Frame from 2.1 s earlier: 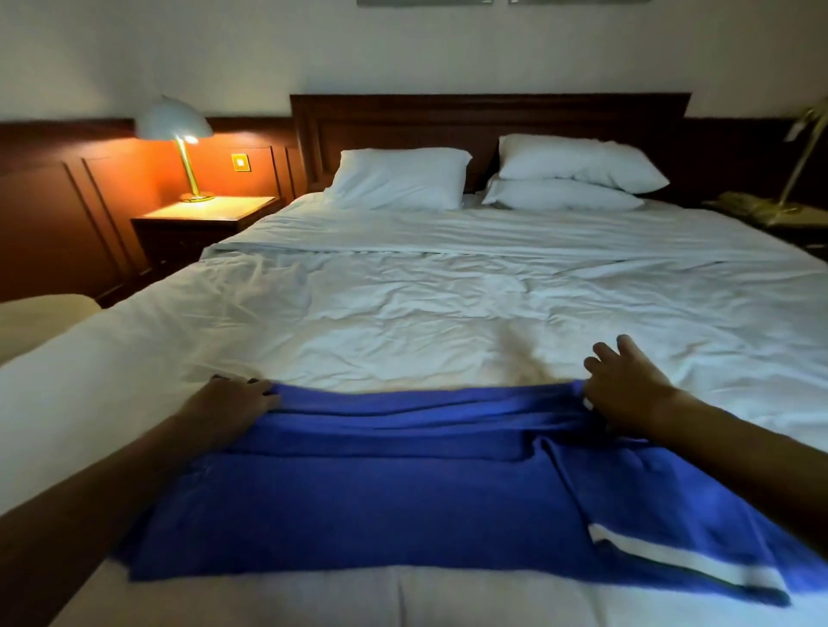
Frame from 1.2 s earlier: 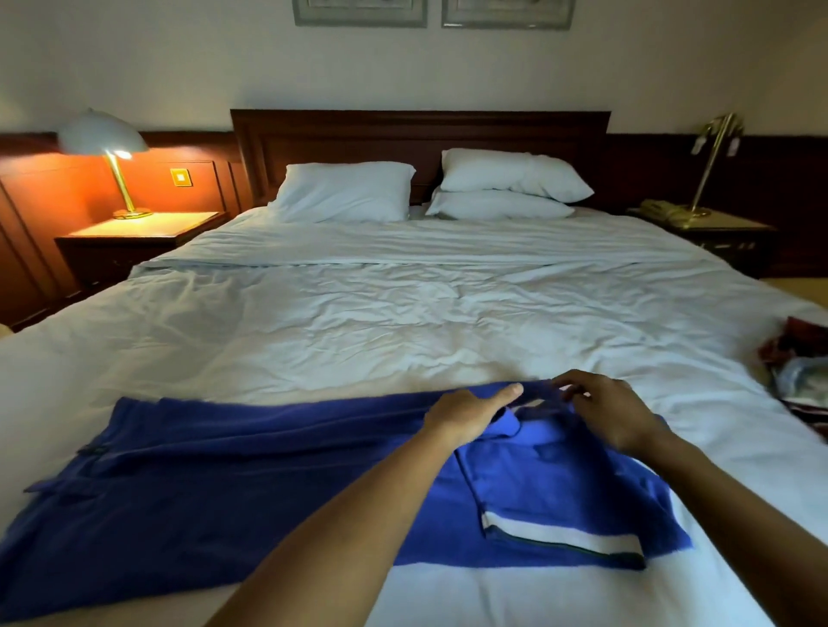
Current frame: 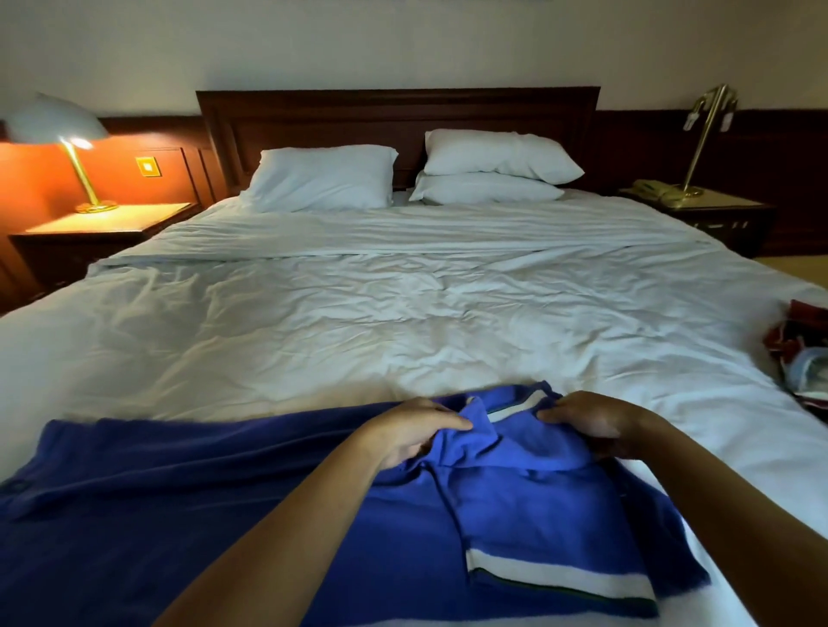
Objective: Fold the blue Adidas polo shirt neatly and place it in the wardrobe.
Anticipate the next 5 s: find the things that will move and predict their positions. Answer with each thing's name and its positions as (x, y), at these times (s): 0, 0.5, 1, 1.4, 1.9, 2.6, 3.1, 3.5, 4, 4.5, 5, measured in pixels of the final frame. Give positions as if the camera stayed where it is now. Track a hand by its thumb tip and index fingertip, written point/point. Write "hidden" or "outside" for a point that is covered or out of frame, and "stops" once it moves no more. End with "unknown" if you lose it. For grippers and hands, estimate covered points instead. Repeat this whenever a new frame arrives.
blue Adidas polo shirt: (356, 524) (359, 522) (362, 520) (359, 518) (364, 516) (330, 517) (315, 517) (307, 518) (315, 516) (303, 521) (332, 512)
left hand: (473, 429)/(470, 430) (464, 419)/(444, 390) (438, 441)/(456, 410) (467, 412)/(475, 391) (441, 444)/(449, 415) (184, 444)/(181, 446) (129, 443)/(118, 439) (107, 432)/(88, 420) (69, 511)/(60, 503) (25, 536)/(58, 488) (25, 537)/(65, 465)
right hand: (539, 418)/(535, 426) (530, 410)/(528, 405) (545, 421)/(548, 386) (557, 407)/(535, 388) (488, 415)/(486, 385) (323, 461)/(324, 459) (330, 473)/(328, 475) (278, 483)/(301, 464) (195, 525)/(204, 500) (170, 541)/(231, 467) (184, 529)/(237, 476)

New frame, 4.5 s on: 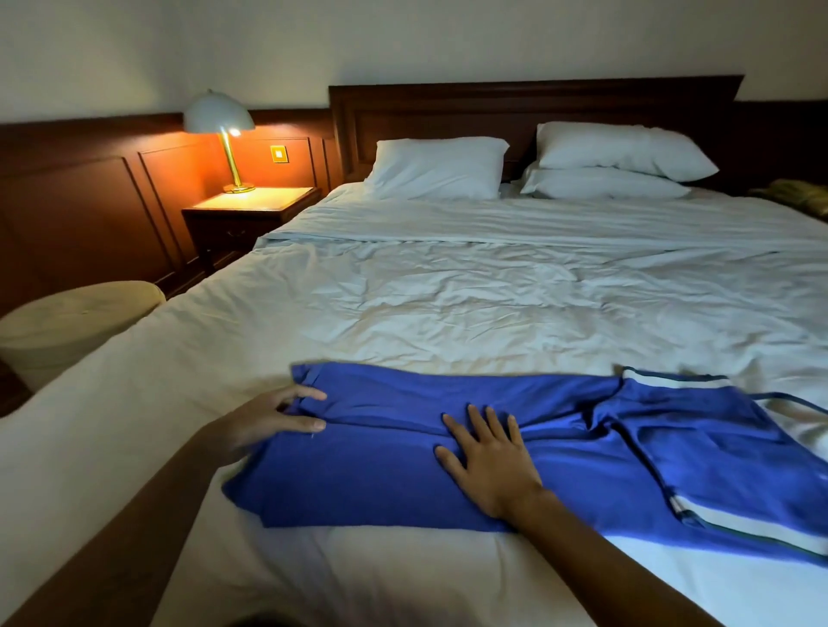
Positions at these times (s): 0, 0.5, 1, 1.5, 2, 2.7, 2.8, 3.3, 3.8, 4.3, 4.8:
blue Adidas polo shirt: (524, 452) (537, 452) (653, 463) (657, 460) (634, 460) (632, 461) (636, 459) (655, 464) (639, 463) (624, 465) (605, 444)
left hand: (331, 428)/(331, 400) (325, 429)/(333, 385) (646, 381)/(608, 345) (544, 444)/(518, 399) (482, 405)/(466, 387) (444, 372)/(446, 375) (470, 377)/(457, 368) (463, 520)/(458, 514) (538, 428)/(524, 397) (544, 423)/(521, 389) (476, 376)/(487, 378)
right hand: (443, 445)/(445, 405) (448, 439)/(450, 414) (700, 422)/(688, 400) (622, 457)/(618, 430) (603, 451)/(613, 431) (592, 494)/(587, 468) (590, 477)/(590, 450) (603, 530)/(606, 514) (582, 447)/(564, 447) (729, 408)/(767, 408) (695, 349)/(691, 315)

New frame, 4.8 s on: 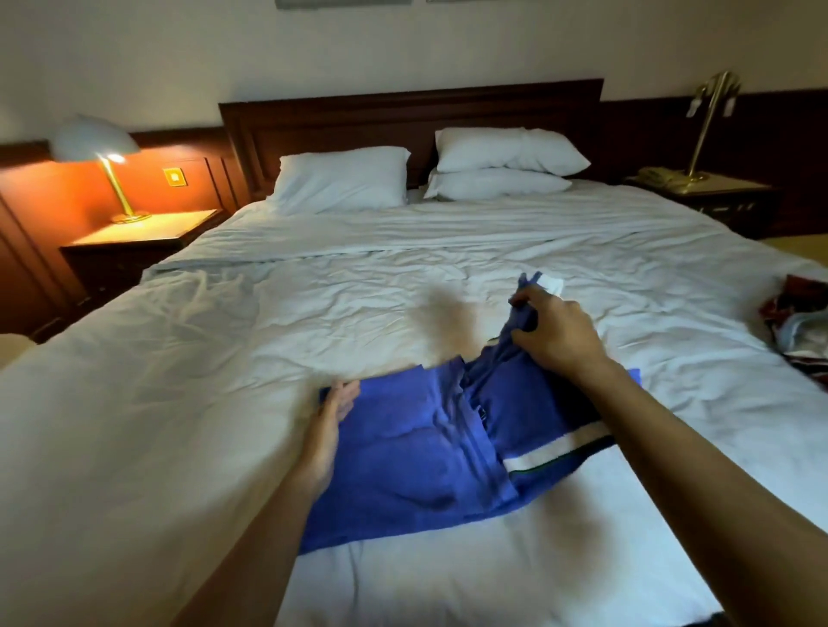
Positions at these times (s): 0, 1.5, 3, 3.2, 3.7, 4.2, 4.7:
blue Adidas polo shirt: (459, 433) (379, 445) (427, 461) (421, 464) stops
left hand: (340, 388)/(359, 386) (310, 412)/(321, 400) (332, 399)/(335, 370) (395, 412)/(413, 371) (348, 427)/(359, 417) (379, 380)/(349, 375) (357, 403)/(366, 385)
right hand: (518, 333)/(515, 303) (463, 387)/(480, 336) (494, 406)/(504, 392) (451, 403)/(447, 389) (446, 412)/(447, 387) (443, 414)/(443, 392) (371, 403)/(389, 412)

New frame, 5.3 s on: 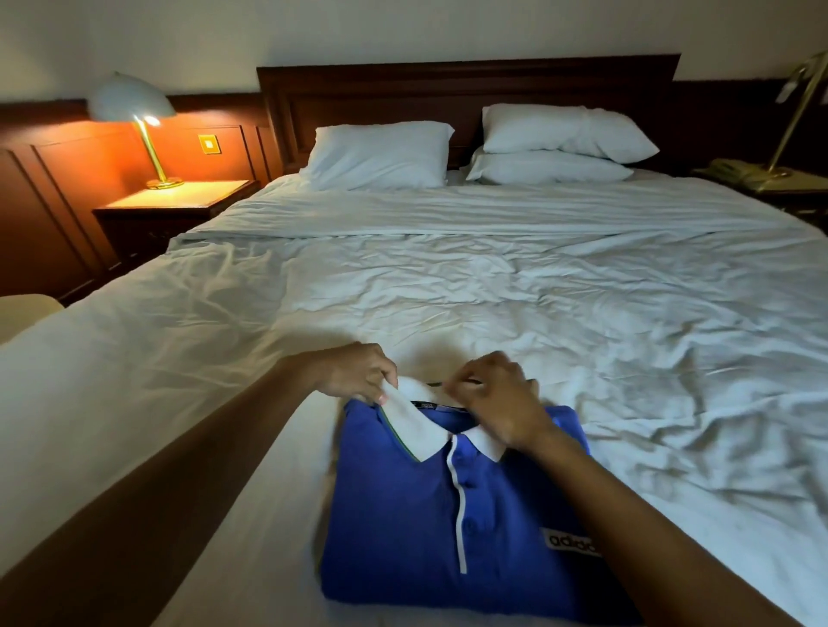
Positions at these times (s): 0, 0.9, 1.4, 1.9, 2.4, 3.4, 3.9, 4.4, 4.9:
left hand: (382, 400)/(393, 396) (425, 377)/(419, 375) (409, 400)/(409, 388) (459, 403)/(448, 398) (377, 410)/(356, 437) (361, 442)/(345, 484) (342, 453)/(329, 506) (344, 474)/(322, 532) (358, 547)/(329, 505)
right hand: (441, 383)/(446, 388) (498, 372)/(509, 387) (506, 391)/(506, 383) (553, 386)/(573, 408) (560, 448)/(615, 487) (598, 474)/(623, 525) (600, 491)/(638, 541) (595, 503)/(629, 562) (615, 545)/(617, 518)

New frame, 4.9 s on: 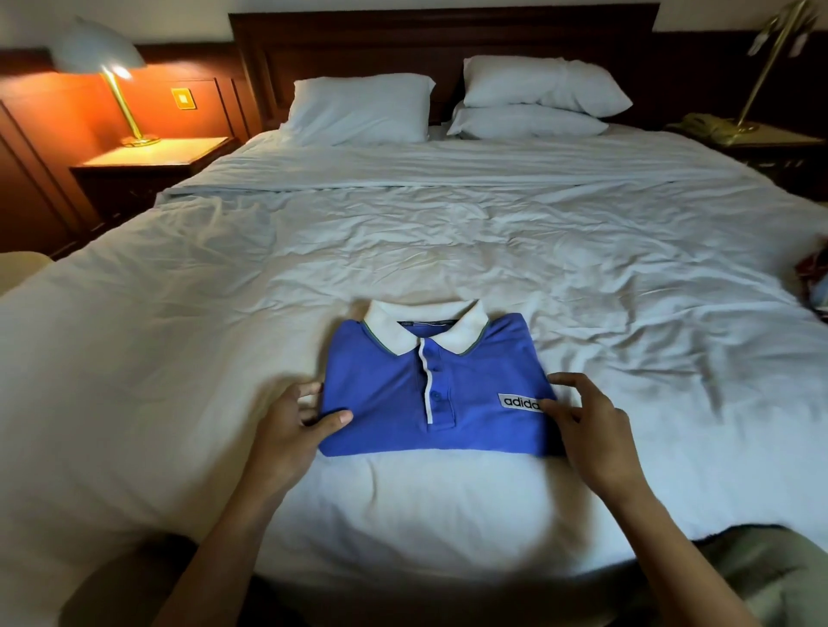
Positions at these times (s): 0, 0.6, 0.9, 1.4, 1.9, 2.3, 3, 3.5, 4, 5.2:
blue Adidas polo shirt: (437, 385) (438, 387) (442, 387) (439, 386) (442, 385) (440, 371) outside hidden hidden hidden
left hand: (352, 415)/(327, 390) (356, 452)/(337, 412) (366, 353)/(347, 326) (395, 351)/(359, 324) (379, 325)/(359, 329) (392, 341)/(386, 337) outside unknown
right hand: (547, 403)/(549, 385) (539, 422)/(553, 403) (535, 339)/(533, 321) (476, 344)/(498, 315) (485, 313)/(499, 316) (465, 338)/(463, 323) outside unknown

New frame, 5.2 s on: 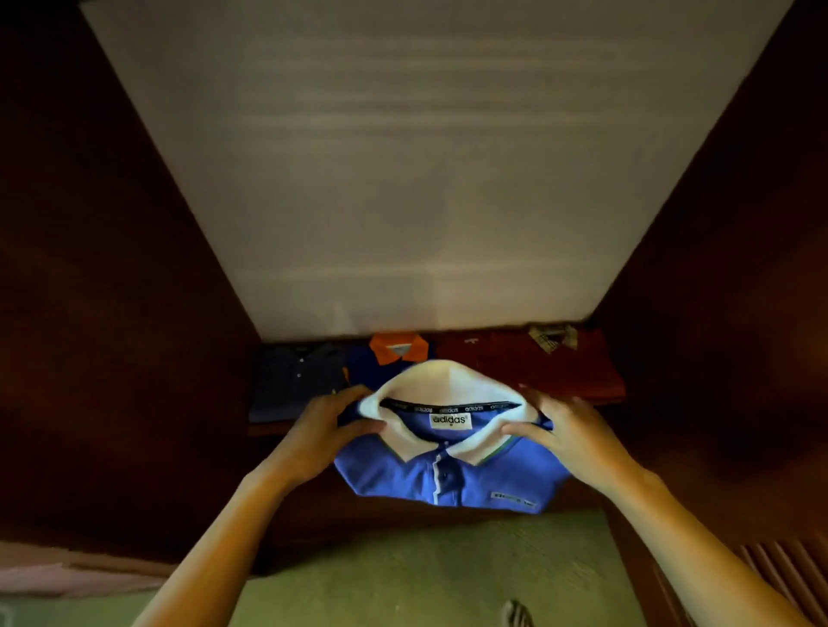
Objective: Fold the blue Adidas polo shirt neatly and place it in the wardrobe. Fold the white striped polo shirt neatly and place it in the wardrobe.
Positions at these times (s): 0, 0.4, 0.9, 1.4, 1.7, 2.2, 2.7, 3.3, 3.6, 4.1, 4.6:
blue Adidas polo shirt: (449, 450) (364, 317) (270, 341) (290, 365) (289, 358) (287, 354) (293, 362) (293, 362) (293, 362) hidden hidden
left hand: (385, 422)/(386, 409) (323, 366)/(317, 363) (260, 353)/(255, 352) (280, 374)/(276, 362) (274, 377)/(262, 354) (294, 388)/(288, 370) (274, 399)/(270, 383) (322, 293)/(330, 278) (415, 366)/(451, 339) unknown
right hand: (504, 425)/(509, 406) (409, 342)/(412, 337) (316, 346)/(326, 353) (335, 366)/(351, 348) (333, 365)/(344, 341) (332, 387)/(348, 359) (344, 382)/(355, 374) (405, 300)/(419, 294) (479, 461)/(521, 449) unknown

